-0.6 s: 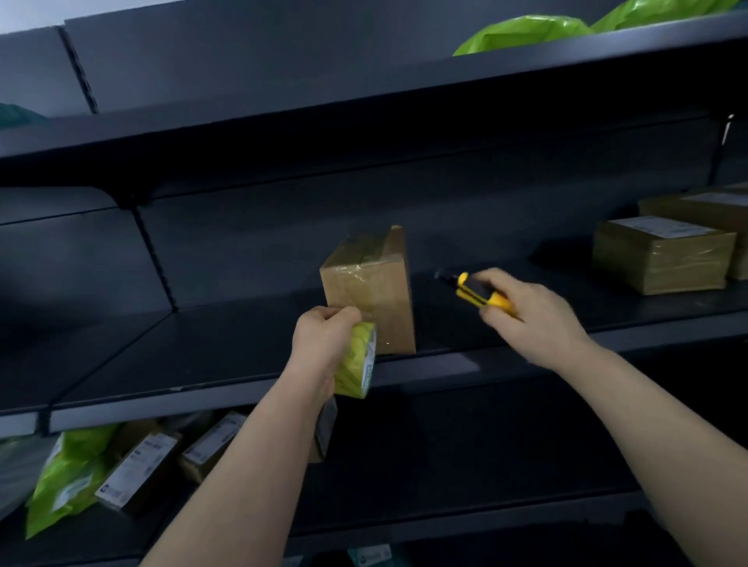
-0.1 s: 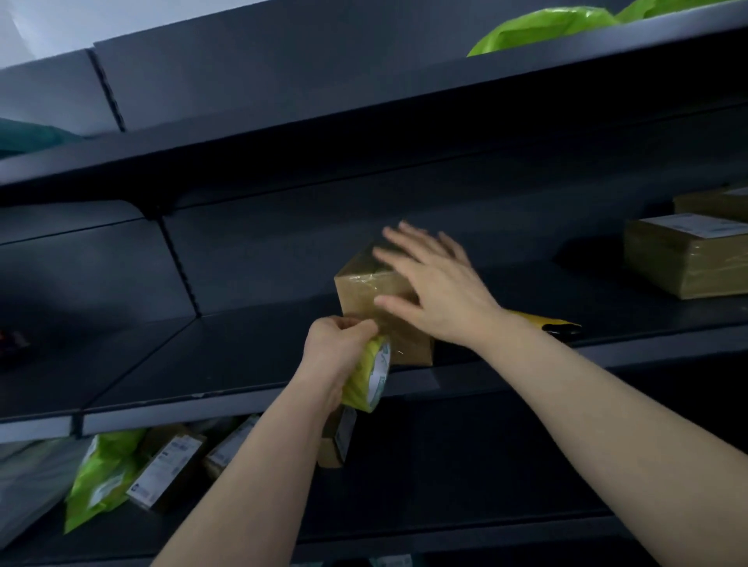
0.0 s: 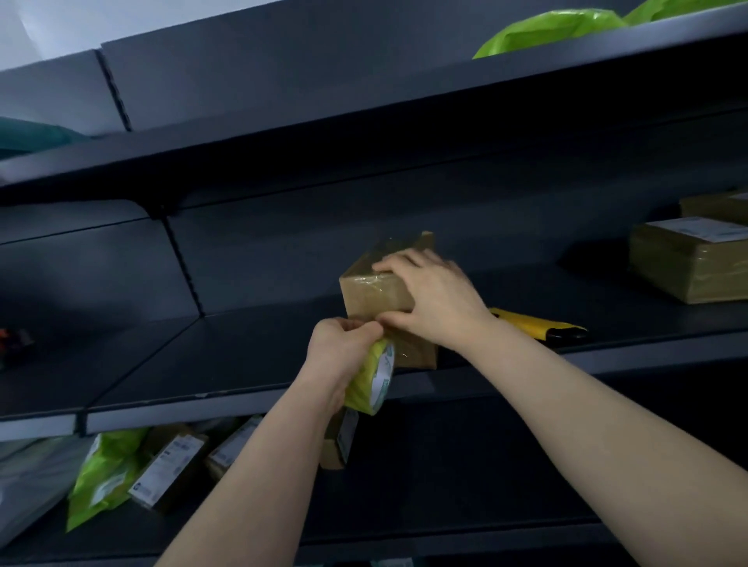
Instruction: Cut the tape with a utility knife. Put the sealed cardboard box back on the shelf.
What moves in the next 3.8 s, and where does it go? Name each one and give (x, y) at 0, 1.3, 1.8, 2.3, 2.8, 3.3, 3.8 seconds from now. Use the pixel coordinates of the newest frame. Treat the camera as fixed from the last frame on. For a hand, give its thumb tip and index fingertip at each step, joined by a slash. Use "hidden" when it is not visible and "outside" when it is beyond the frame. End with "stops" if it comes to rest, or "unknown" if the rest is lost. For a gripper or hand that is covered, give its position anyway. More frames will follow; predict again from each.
taped brown cardboard box: (388, 303) (388, 303) (389, 292) (377, 300) (354, 305) (391, 254) (590, 223)
yellow-green tape roll: (370, 375) (318, 338) (267, 336) stops
left hand: (382, 327)/(375, 333) (310, 335)/(302, 301) (391, 273)/(385, 247) (376, 289)/(359, 246) (299, 282)/(311, 293) (356, 252)/(346, 265) (593, 242)/(552, 234)
right hand: (375, 312)/(375, 260) (382, 330)/(403, 236) (378, 315)/(414, 255) (385, 329)/(406, 273) (383, 293)/(397, 294) (426, 238)/(440, 247) (668, 199)/(686, 198)

